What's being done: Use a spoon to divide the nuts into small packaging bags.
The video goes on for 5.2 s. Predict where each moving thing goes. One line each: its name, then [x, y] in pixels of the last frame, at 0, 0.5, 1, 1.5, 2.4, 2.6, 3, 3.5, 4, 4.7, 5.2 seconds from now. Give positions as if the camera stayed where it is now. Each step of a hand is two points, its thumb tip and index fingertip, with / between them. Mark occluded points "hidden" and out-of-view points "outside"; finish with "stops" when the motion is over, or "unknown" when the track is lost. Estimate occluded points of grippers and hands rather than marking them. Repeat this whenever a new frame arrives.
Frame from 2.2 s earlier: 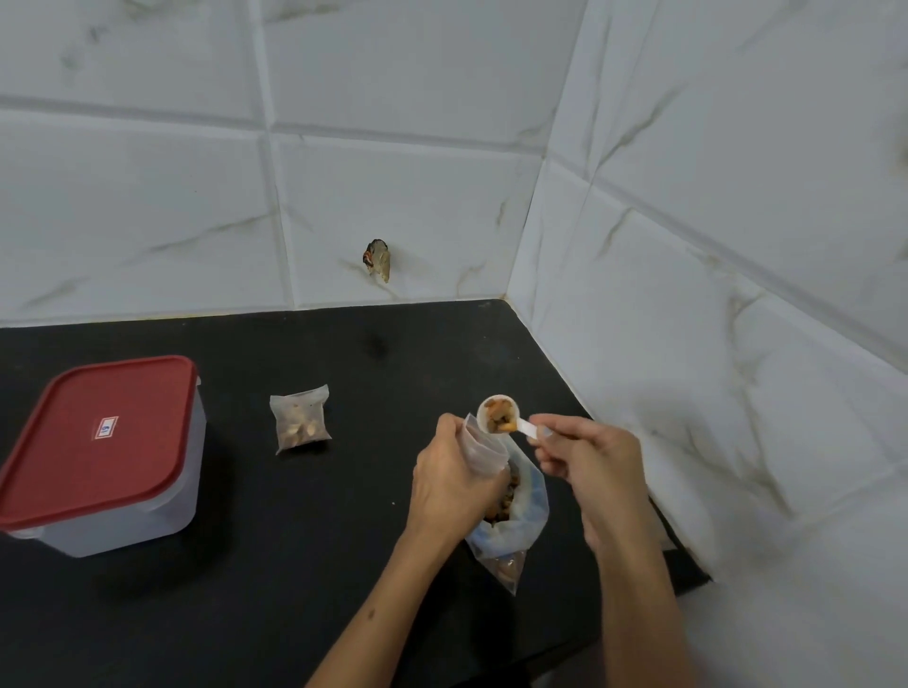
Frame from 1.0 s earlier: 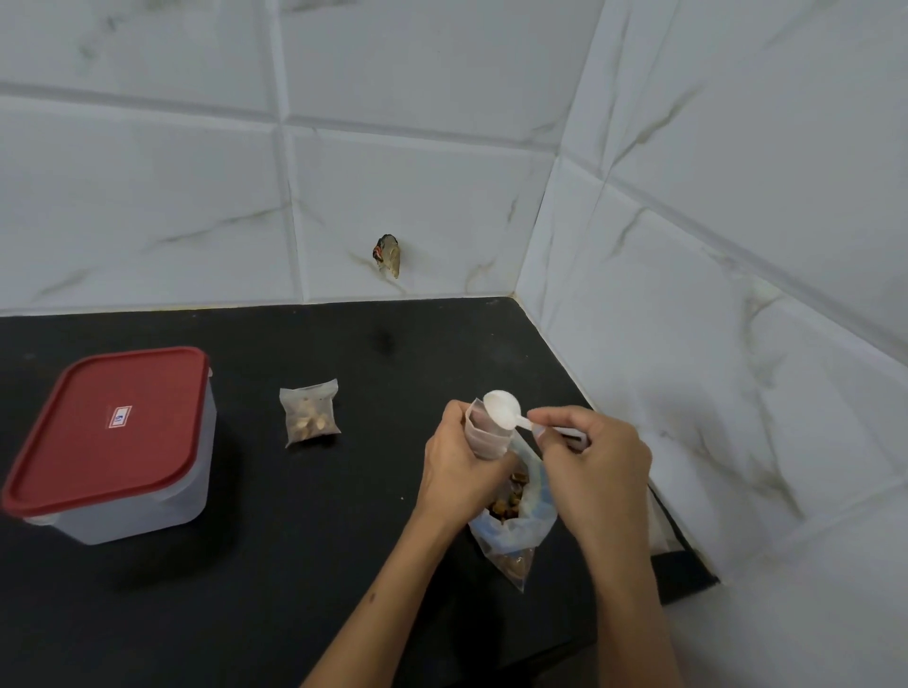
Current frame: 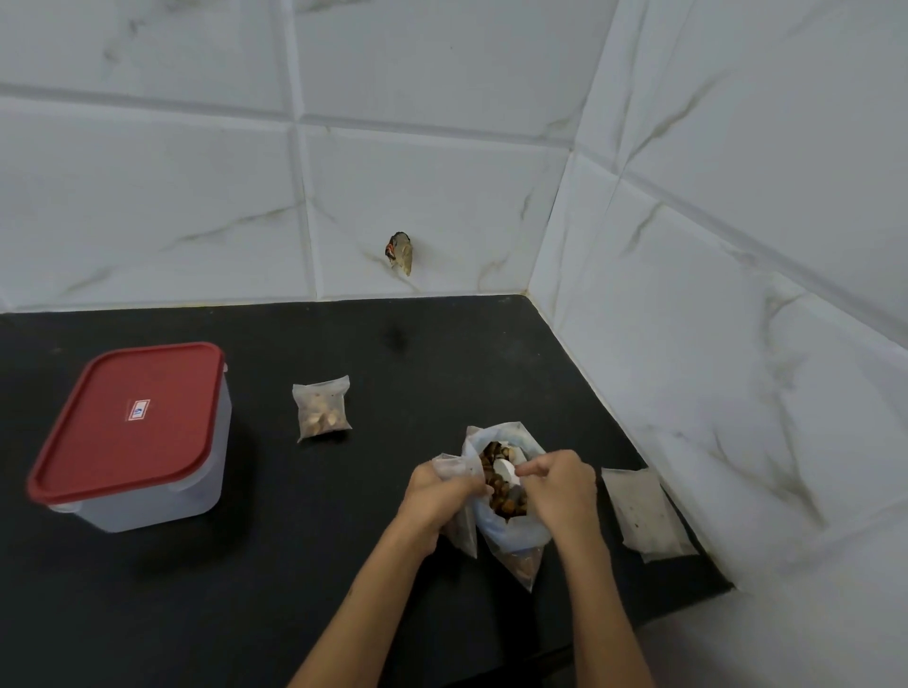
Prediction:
white plastic measuring spoon: [512, 477] [523, 492] [547, 455] [514, 434] [518, 492] stops
small clear zip bag: [457, 499] [462, 497] [467, 451] [484, 441] [447, 421] [428, 431] [367, 412] [337, 419] [322, 416] [305, 401] [302, 399]
left hand: [490, 489]/[476, 470] [485, 483]/[477, 463] [489, 458]/[463, 435] [519, 446]/[484, 417] [493, 432]/[449, 403] [439, 373]/[430, 409] [318, 341]/[378, 373] [332, 386]/[347, 381] [301, 372]/[315, 375] [289, 361]/[291, 371] [295, 359]/[285, 366]
right hand: [521, 472]/[515, 465] [537, 502]/[527, 491] [565, 471]/[554, 458] [536, 436]/[523, 419] [529, 497]/[523, 489] [501, 441]/[505, 422] [394, 389]/[380, 388] [374, 382]/[365, 370] [318, 378]/[321, 375] [304, 369]/[307, 365] [329, 371]/[314, 376]

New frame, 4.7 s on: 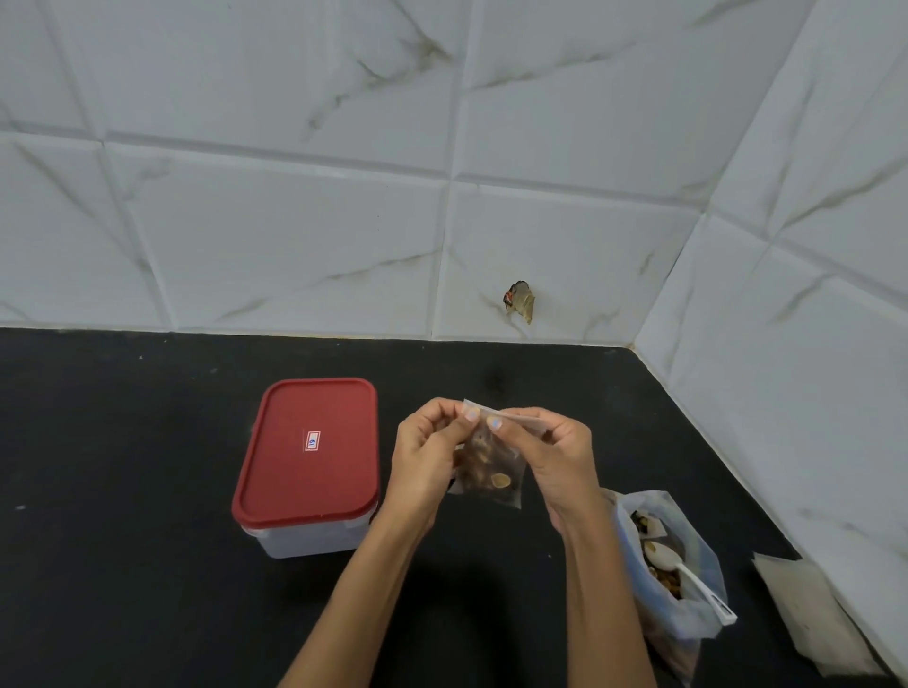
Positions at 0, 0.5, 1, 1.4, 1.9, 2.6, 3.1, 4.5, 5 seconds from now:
small clear zip bag: [491, 455] [484, 453] [499, 461] [500, 465] [501, 470] [499, 472] [498, 473] [463, 476] [461, 473]
left hand: [472, 413]/[480, 424] [475, 411]/[467, 417] [501, 424]/[473, 396] [504, 423]/[463, 403] [505, 433]/[506, 426] [497, 433]/[502, 447] [498, 435]/[503, 440] [424, 434]/[437, 454] [420, 439]/[433, 468]
right hand: [492, 423]/[494, 420] [509, 426]/[503, 432] [526, 428]/[523, 428] [523, 434]/[518, 425] [521, 432]/[512, 435] [524, 432]/[517, 439] [512, 433]/[504, 438] [489, 443]/[484, 471] [488, 443]/[486, 469]

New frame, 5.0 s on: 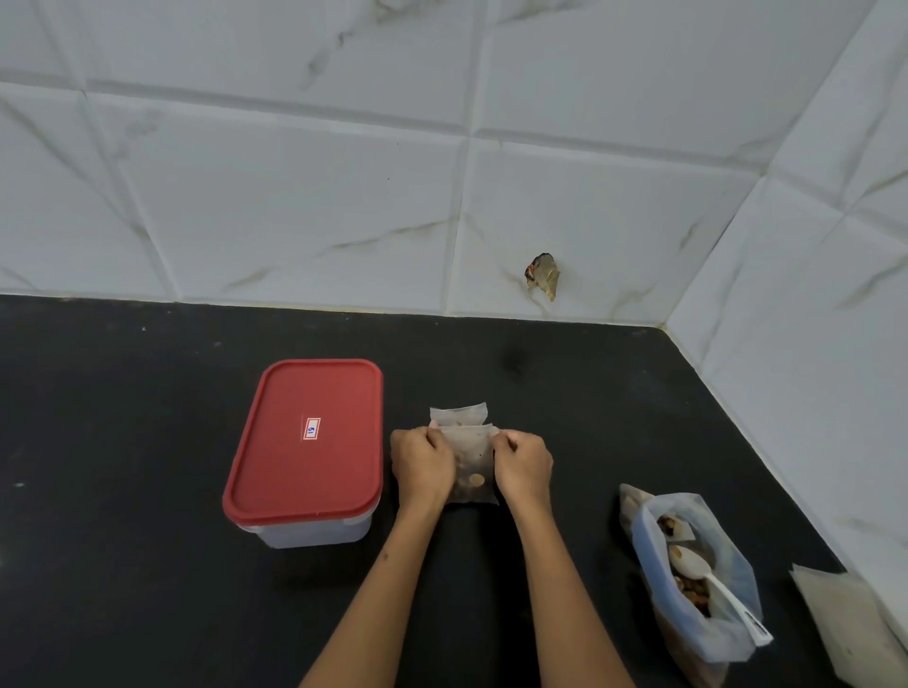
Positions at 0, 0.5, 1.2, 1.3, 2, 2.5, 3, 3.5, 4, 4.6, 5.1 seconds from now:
white plastic measuring spoon: [712, 580] [712, 580] [712, 580] [712, 580] [712, 580] [712, 581] [713, 583] [713, 584] [712, 583] [692, 583] [688, 575]
small clear zip bag: [853, 627] [853, 627] [855, 625] [856, 624] [802, 511] [638, 509] [630, 534] [626, 546] [621, 536] [617, 570] [621, 570]
left hand: [429, 425]/[442, 457] [581, 419]/[558, 398] outside/[884, 630] outside/[880, 625] outside/[817, 479] [716, 557]/[675, 458] [679, 574]/[649, 493] [704, 587]/[654, 543] [684, 575]/[640, 539] [694, 583]/[653, 563] [704, 594]/[667, 568]
right hand: [502, 433]/[500, 461] [676, 456]/[676, 441] outside outside [865, 555]/[847, 538] [725, 518]/[737, 528] [649, 552]/[638, 516] [740, 612]/[761, 610] [740, 611]/[760, 590] [717, 572]/[712, 569] [724, 583]/[705, 570]

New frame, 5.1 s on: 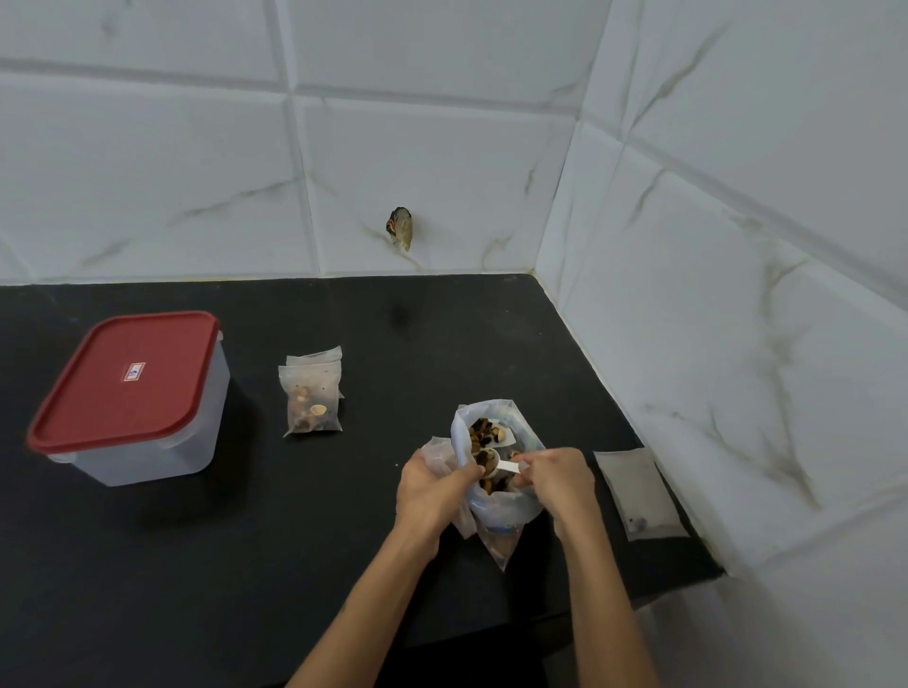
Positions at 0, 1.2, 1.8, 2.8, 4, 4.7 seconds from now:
white plastic measuring spoon: [504, 465] [526, 433] [518, 399] [501, 372] [522, 373] [486, 426]
small clear zip bag: [444, 468] [454, 424] [486, 406] [479, 395] [462, 394] [443, 437]
left hand: [485, 467]/[471, 456] [503, 440]/[460, 412] [515, 421]/[487, 393] [514, 401]/[480, 380] [491, 401]/[460, 376] [469, 447]/[471, 430]
right hand: [521, 463]/[512, 457] [554, 453]/[537, 439] [542, 393]/[530, 367] [533, 408]/[520, 379] [552, 384]/[542, 362] [501, 439]/[489, 421]

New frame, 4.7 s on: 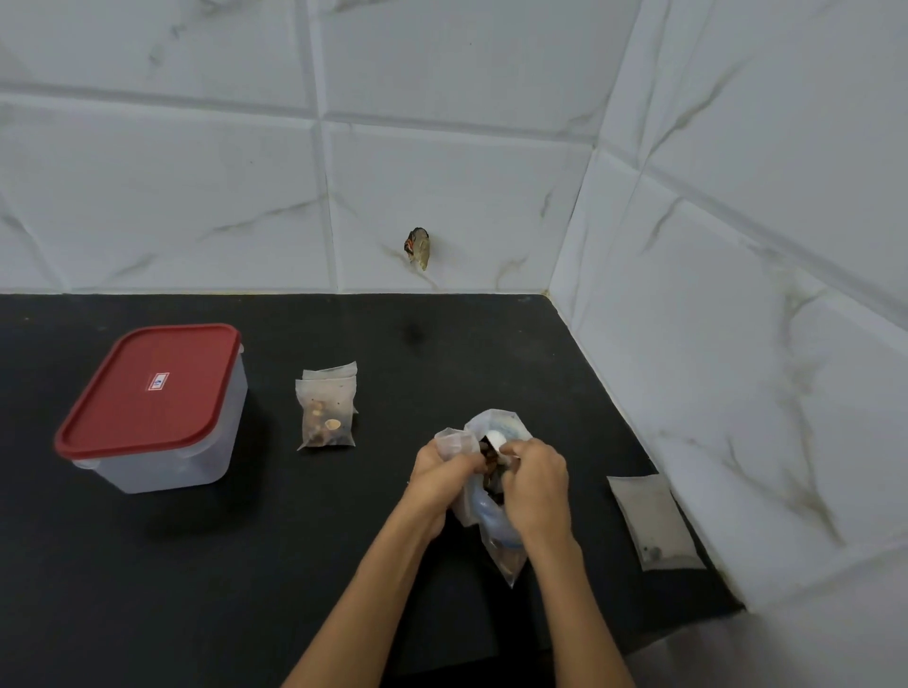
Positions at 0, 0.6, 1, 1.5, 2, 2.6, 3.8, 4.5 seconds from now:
white plastic measuring spoon: [501, 447] [501, 465] [515, 463] [518, 488] [520, 488] [542, 468] [533, 400] [515, 513]
small clear zip bag: [457, 457] [454, 462] [457, 483] [456, 481] [464, 479] [456, 462] [496, 415] [469, 468]
left hand: [483, 468]/[485, 450] [481, 473]/[474, 450] [490, 484]/[474, 467] [490, 485]/[480, 467] [497, 485]/[485, 466] [501, 460]/[466, 450] [527, 426]/[496, 402] [495, 480]/[467, 462]
right hand: [514, 460]/[502, 442] [517, 467]/[507, 452] [527, 465]/[523, 456] [536, 490]/[523, 481] [538, 501]/[522, 489] [566, 485]/[549, 472] [555, 405]/[541, 383] [518, 515]/[533, 491]

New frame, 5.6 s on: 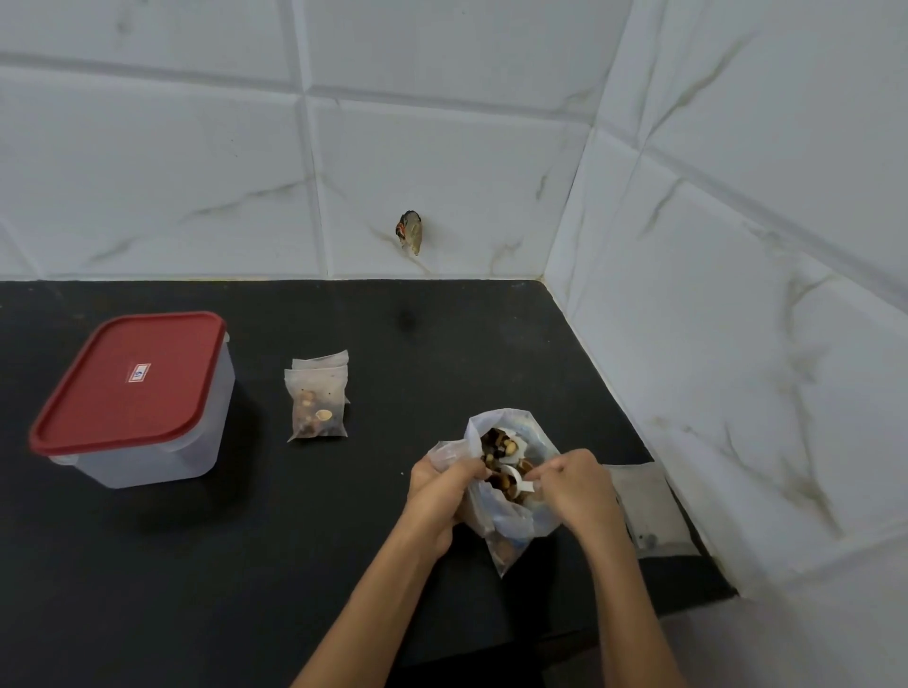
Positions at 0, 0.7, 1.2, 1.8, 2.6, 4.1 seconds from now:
white plastic measuring spoon: [522, 485] [539, 472] [565, 417] [541, 416] [521, 424] [486, 474]
small clear zip bag: [450, 462] [457, 465] [509, 435] [513, 426] [494, 424] [294, 372]
left hand: [486, 477]/[478, 455] [495, 475]/[486, 458] [535, 443]/[500, 419] [537, 437]/[505, 413] [533, 442]/[499, 410] [289, 335]/[298, 344]
right hand: [539, 469]/[527, 471] [559, 489]/[541, 476] [592, 434]/[577, 416] [565, 439]/[564, 416] [543, 436]/[524, 411] [327, 338]/[314, 328]

